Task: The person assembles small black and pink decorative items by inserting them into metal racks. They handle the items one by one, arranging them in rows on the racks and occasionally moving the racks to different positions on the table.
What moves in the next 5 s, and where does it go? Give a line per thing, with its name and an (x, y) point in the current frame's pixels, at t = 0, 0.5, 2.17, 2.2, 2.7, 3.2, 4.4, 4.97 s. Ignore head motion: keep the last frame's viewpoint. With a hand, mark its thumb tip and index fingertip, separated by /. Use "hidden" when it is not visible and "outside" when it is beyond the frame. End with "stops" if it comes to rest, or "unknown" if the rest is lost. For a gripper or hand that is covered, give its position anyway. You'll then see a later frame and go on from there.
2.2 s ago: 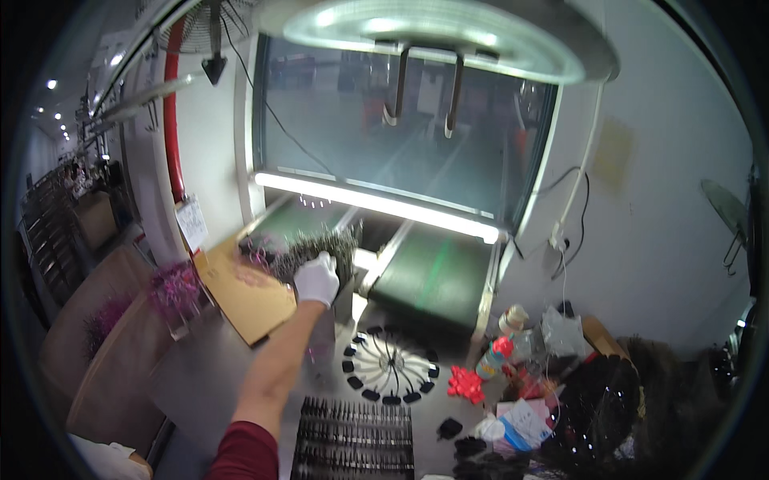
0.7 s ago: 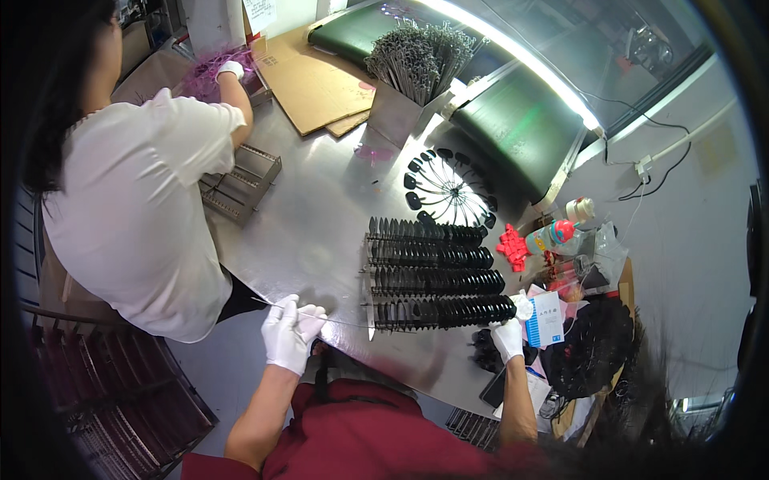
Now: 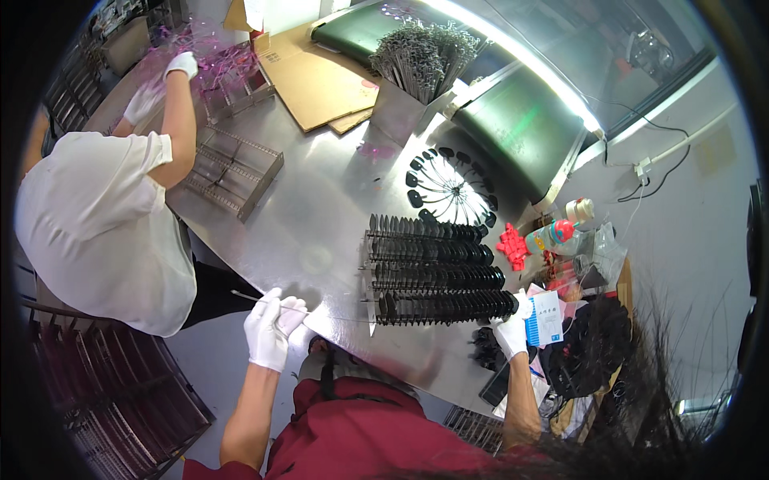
metal rack for dark lenses: (435, 272) (440, 271) (379, 288) (378, 288) (376, 287) (419, 278) (591, 290) (731, 217)
thin metal rod: (300, 311) (360, 320) hidden hidden hidden hidden hidden hidden
small red clip: hidden hidden hidden hidden hidden (520, 262) (624, 277) hidden
left hand: (272, 296)/(279, 292) (320, 306)/(329, 304) (303, 296)/(307, 301) (300, 296)/(304, 297) (305, 313)/(305, 311) (340, 305)/(326, 307) (431, 417)/(440, 412) (407, 313)/(417, 318)
right hand: (492, 313)/(495, 309) (496, 311)/(502, 299) (424, 354)/(426, 354) (421, 356)/(424, 355) (507, 261)/(513, 268) (512, 257)/(509, 263) (647, 374)/(633, 383) unknown

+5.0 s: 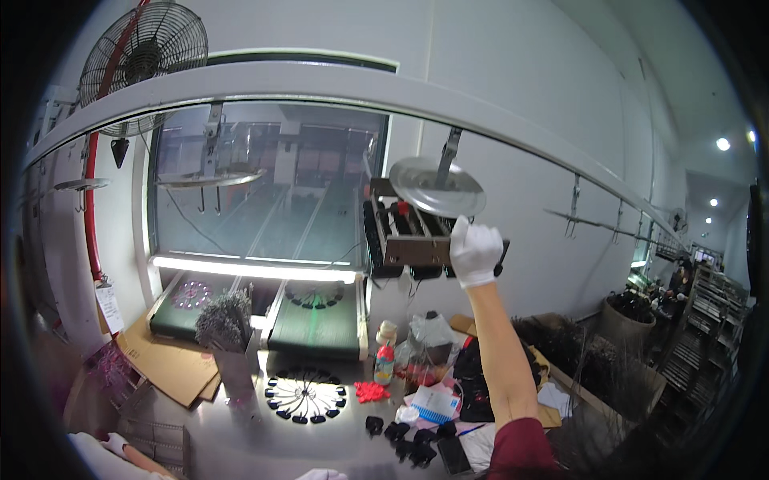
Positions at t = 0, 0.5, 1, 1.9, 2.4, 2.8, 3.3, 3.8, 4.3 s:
metal rack for dark lenses: (423, 234) (484, 267) stops
small red clip: (402, 209) hidden hidden hidden hidden (466, 221) stops
spoked wheel of dark lenses: (305, 394) (305, 394) (305, 394) (305, 394) (302, 401) (304, 443) (347, 406) (335, 408) (333, 451)
spoked wheel of dark lenses: hidden hidden hidden hidden hidden hidden (497, 372) (497, 368) (338, 458)
left hand: (325, 472)/(335, 471) (359, 478)/outside outside outside outside (308, 463)/(288, 441) (349, 404)/(336, 380) (350, 405)/(336, 382) (340, 465)/(326, 441)
right hand: (463, 217)/(468, 241) (531, 467)/(538, 463) unknown

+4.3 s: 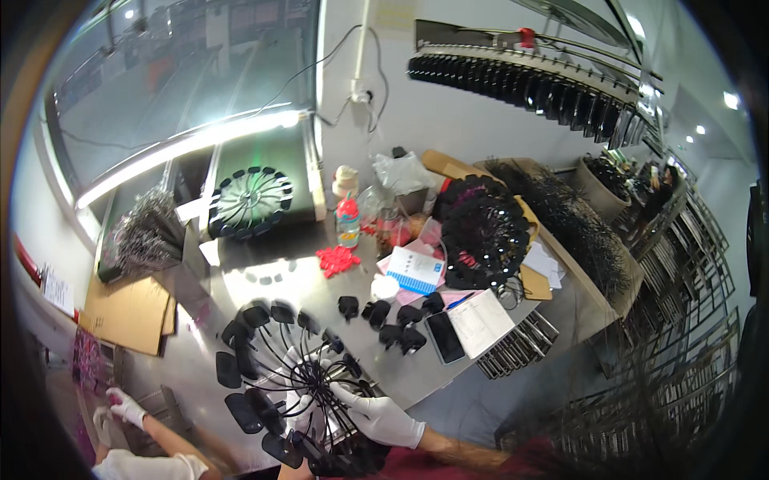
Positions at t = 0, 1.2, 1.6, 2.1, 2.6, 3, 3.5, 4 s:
spoked wheel of dark lenses: (306, 382) (287, 452) (284, 442) (300, 414) (297, 382) (295, 391) (292, 403) (269, 370)
spoked wheel of dark lenses: (315, 384) (294, 452) (290, 441) (308, 411) (303, 378) (301, 386) (298, 399) (275, 366)
left hand: (319, 397)/(295, 365) (330, 478)/(323, 451) (324, 472)/(302, 454) (336, 453)/(318, 425) (305, 432)/(280, 390) (306, 425)/(281, 386) (308, 422)/(286, 388) (301, 386)/(294, 366)
right hand: (354, 407)/(338, 382) (304, 382)/(271, 357) (353, 303)/(344, 300) (301, 360)/(276, 336) (326, 361)/(311, 358) (285, 363)/(269, 362) (322, 376)/(294, 372) (356, 430)/(341, 416)

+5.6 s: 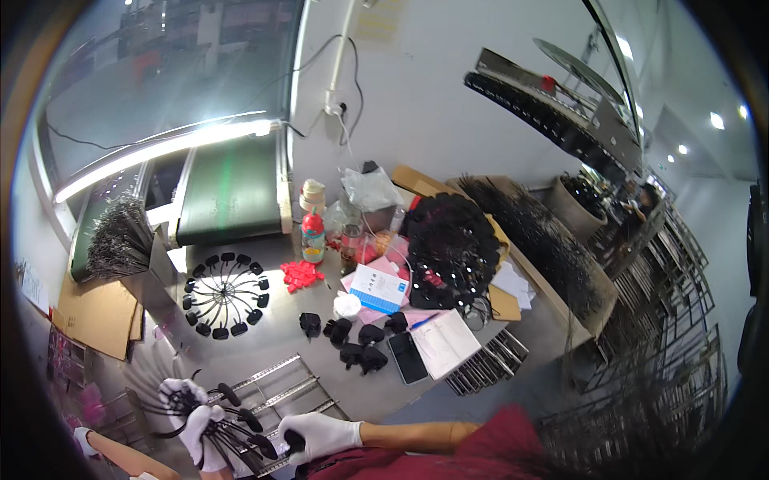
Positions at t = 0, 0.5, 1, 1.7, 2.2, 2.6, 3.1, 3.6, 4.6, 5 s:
spoked wheel of dark lenses: (198, 414) (205, 414) (222, 414) hidden hidden hidden hidden hidden hidden hidden
spoked wheel of dark lenses: (201, 416) (208, 417) (225, 416) hidden hidden hidden hidden hidden hidden hidden
stack of dark lenses: (294, 440) (301, 429) (290, 401) (291, 425) (293, 444) (283, 461) (260, 409) (216, 400) (257, 409) (275, 358)
left hand: (214, 408)/(183, 384) (214, 417)/(188, 389) (242, 423)/(206, 387) (408, 391)/(388, 331) (317, 449)/(309, 433) (281, 461)/(271, 426) (260, 444)/(253, 428) (277, 441)/(266, 433) (276, 413)/(254, 395) (245, 402)/(203, 376)
right hand: (293, 457)/(279, 435) (296, 444)/(282, 429) (286, 415)/(271, 394) (359, 413)/(351, 393) (306, 455)/(270, 423) (285, 470)/(263, 447) (262, 419)/(243, 404) (212, 407)/(202, 400) (283, 429)/(251, 407) (288, 373)/(271, 354)

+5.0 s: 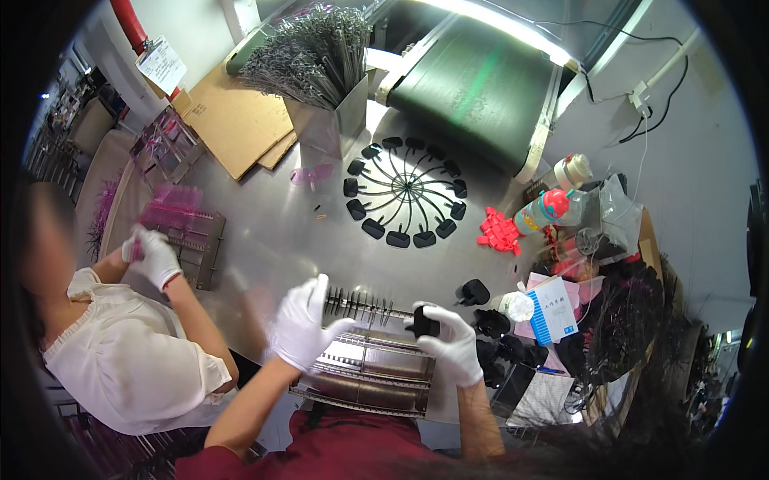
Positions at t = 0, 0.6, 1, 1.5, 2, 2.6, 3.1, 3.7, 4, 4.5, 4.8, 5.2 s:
metal rack for dark lenses: (367, 358) (367, 358) (367, 358) (367, 358) (367, 358) (381, 353) (410, 370) (414, 368) (415, 368) (411, 370) (365, 351) (362, 356)
stack of dark lenses: (423, 322) (411, 316) (390, 310) (372, 311) (372, 307) (399, 301) (424, 317) (426, 315) (424, 318) (422, 318) (376, 302) (373, 310)
thin metal rod: hidden hidden hidden hidden hidden (267, 214) (300, 268) (336, 307) (343, 315) (338, 314) hidden hidden
left hand: (346, 325)/(321, 274) (379, 337)/(395, 301) (400, 340)/(426, 313) (352, 286)/(351, 253) (314, 105)/(307, 113) (233, 186)/(240, 183) (240, 207)/(244, 210) (290, 288)/(294, 292) (292, 297)/(296, 302) (294, 298)/(292, 307) (306, 287)/(307, 298) (308, 315)/(309, 299)
right hand: (420, 342)/(421, 311) (414, 332)/(416, 297) (434, 342)/(438, 305) (399, 328)/(401, 298) (423, 348)/(430, 319) (385, 407)/(404, 417) (429, 424)/(439, 429) (428, 423)/(448, 432) (432, 422)/(454, 431) (428, 422)/(450, 430) (381, 411)/(392, 407) (424, 260)/(429, 245)

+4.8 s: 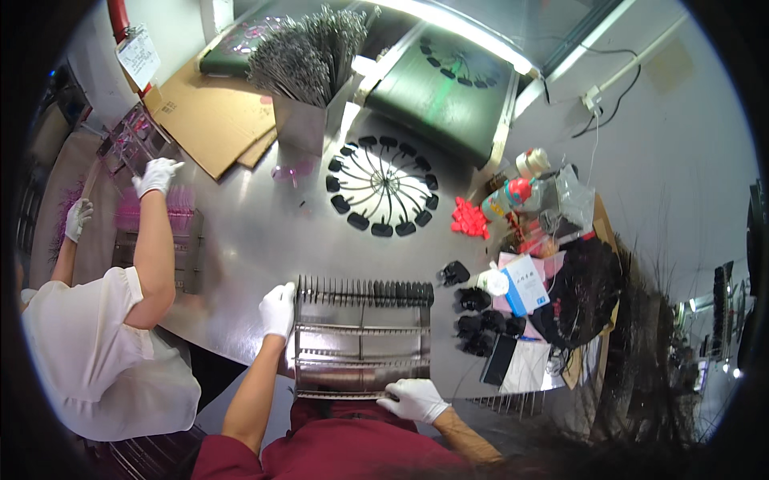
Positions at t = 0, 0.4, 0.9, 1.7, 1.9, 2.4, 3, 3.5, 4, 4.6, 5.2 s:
stack of dark lenses: (365, 292) (363, 300) hidden hidden hidden hidden (359, 312) stops
spoked wheel of dark lenses: (383, 185) (383, 185) (367, 220) (400, 304) (414, 306) (445, 323) (432, 349) (442, 354) (438, 302) (406, 334) (355, 394)
spoked wheel of dark lenses: hidden hidden hidden (567, 287) (574, 289) (607, 295) (447, 342) (451, 340) (437, 306) (403, 336) (353, 393)
spoked wheel of dark lenses: hidden hidden hidden hidden hidden (606, 300) (444, 338) (445, 334) (572, 337) (558, 354) (558, 354)
left hand: (292, 285)/(292, 296) (298, 313)/(295, 297) (311, 284)/(297, 253) (414, 328)/(403, 265) (427, 331)/(417, 268) (453, 347)/(450, 289) (448, 363)/(447, 323) (449, 350)/(443, 311) (447, 319)/(445, 277) (408, 352)/(420, 313) (362, 440)/(376, 405)
right hand: (386, 397)/(394, 392) (406, 248)/(409, 234) (393, 255)/(396, 225) (578, 303)/(576, 305) (568, 297)/(564, 299) (618, 296)/(614, 297) (474, 329)/(465, 340) (487, 327)/(472, 334) (571, 325)/(570, 324) (485, 311)/(502, 279) (416, 344)/(416, 319)

